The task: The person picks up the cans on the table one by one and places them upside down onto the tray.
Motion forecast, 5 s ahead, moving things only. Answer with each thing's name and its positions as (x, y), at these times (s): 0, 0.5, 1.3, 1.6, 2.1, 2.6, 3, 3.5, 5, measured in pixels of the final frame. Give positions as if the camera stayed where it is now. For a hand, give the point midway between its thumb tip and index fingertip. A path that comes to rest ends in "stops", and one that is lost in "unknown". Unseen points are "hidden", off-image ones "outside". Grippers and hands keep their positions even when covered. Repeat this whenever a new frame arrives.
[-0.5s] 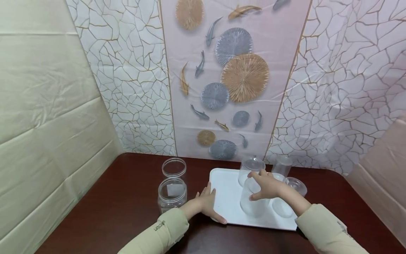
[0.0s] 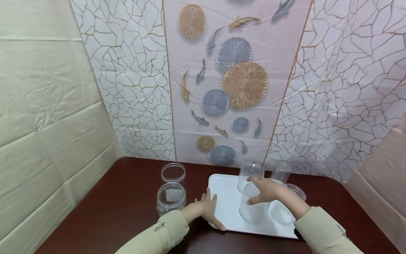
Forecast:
clear square jar with label: (171, 202) (171, 202) (171, 202) (171, 202) (171, 202) (174, 204) (174, 205) (173, 205) (186, 191)
left hand: (224, 209) (226, 210) (219, 196) (210, 191) (196, 188) (190, 192) (187, 197) (186, 197) (190, 181)
right hand: (251, 191) (250, 188) (240, 185) (240, 184) (240, 189) (238, 192) (238, 193) (239, 191) (242, 183)

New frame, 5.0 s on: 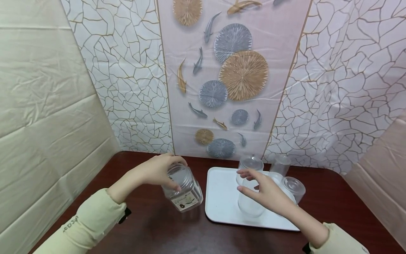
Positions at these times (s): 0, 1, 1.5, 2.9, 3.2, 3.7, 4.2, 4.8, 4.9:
clear square jar with label: (183, 188) (195, 162) (207, 155) (221, 166) (222, 166) (224, 169) (227, 170) (230, 167) (231, 167)
left hand: (188, 177) (191, 153) (197, 147) (207, 155) (207, 157) (209, 160) (211, 162) (213, 175) (215, 178)
right hand: (240, 179) (247, 166) (248, 161) (248, 158) (247, 159) (246, 160) (247, 158) (250, 155) (250, 155)

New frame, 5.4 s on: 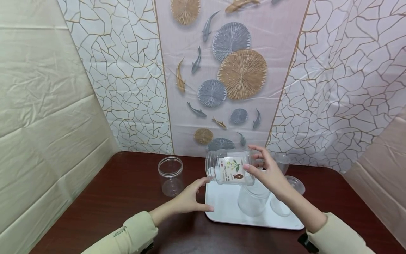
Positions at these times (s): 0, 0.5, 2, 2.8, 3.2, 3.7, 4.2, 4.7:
left hand: (217, 191) (217, 198) (215, 202) stops
right hand: (249, 155) (247, 156) (229, 155) (223, 157) (223, 159) (221, 161) stops

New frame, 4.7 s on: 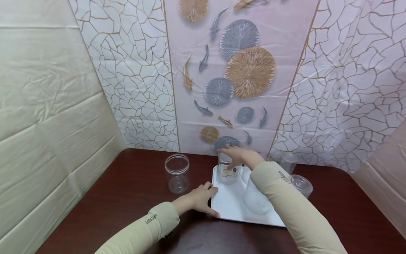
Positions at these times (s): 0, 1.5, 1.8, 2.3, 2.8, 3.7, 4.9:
left hand: (222, 201) (223, 200) (223, 198) (221, 190) (216, 180) (203, 163) (191, 165)
right hand: (225, 159) (231, 160) (232, 161) (234, 164) (238, 170) (250, 180) (265, 174)

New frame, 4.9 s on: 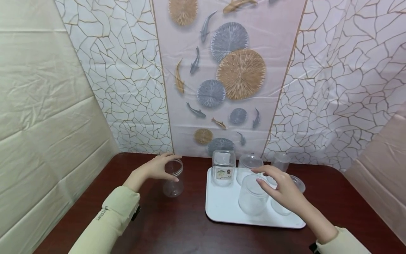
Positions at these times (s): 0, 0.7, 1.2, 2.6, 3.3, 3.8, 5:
tall clear cylindrical jar: (172, 177) (174, 172) (176, 163) (207, 147) (223, 165) (226, 170) (232, 173)
left hand: (185, 167) (181, 164) (178, 156) (192, 144) (206, 160) (208, 166) (208, 175)
right hand: (258, 175) (258, 176) (258, 174) (260, 160) (253, 161) (250, 164) (255, 164)

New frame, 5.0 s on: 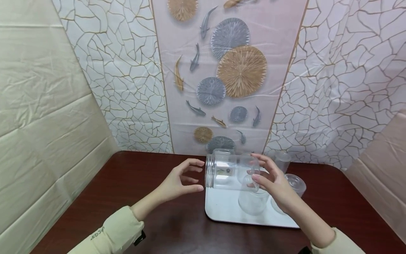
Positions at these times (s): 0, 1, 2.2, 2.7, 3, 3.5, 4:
tall clear cylindrical jar: (232, 172) (234, 170) (233, 168) (232, 168) (231, 168) (229, 169) (223, 179)
left hand: (208, 175) (214, 190) (214, 198) stops
right hand: (255, 164) (256, 162) (255, 160) (253, 160) (250, 159) (241, 157) (229, 167)

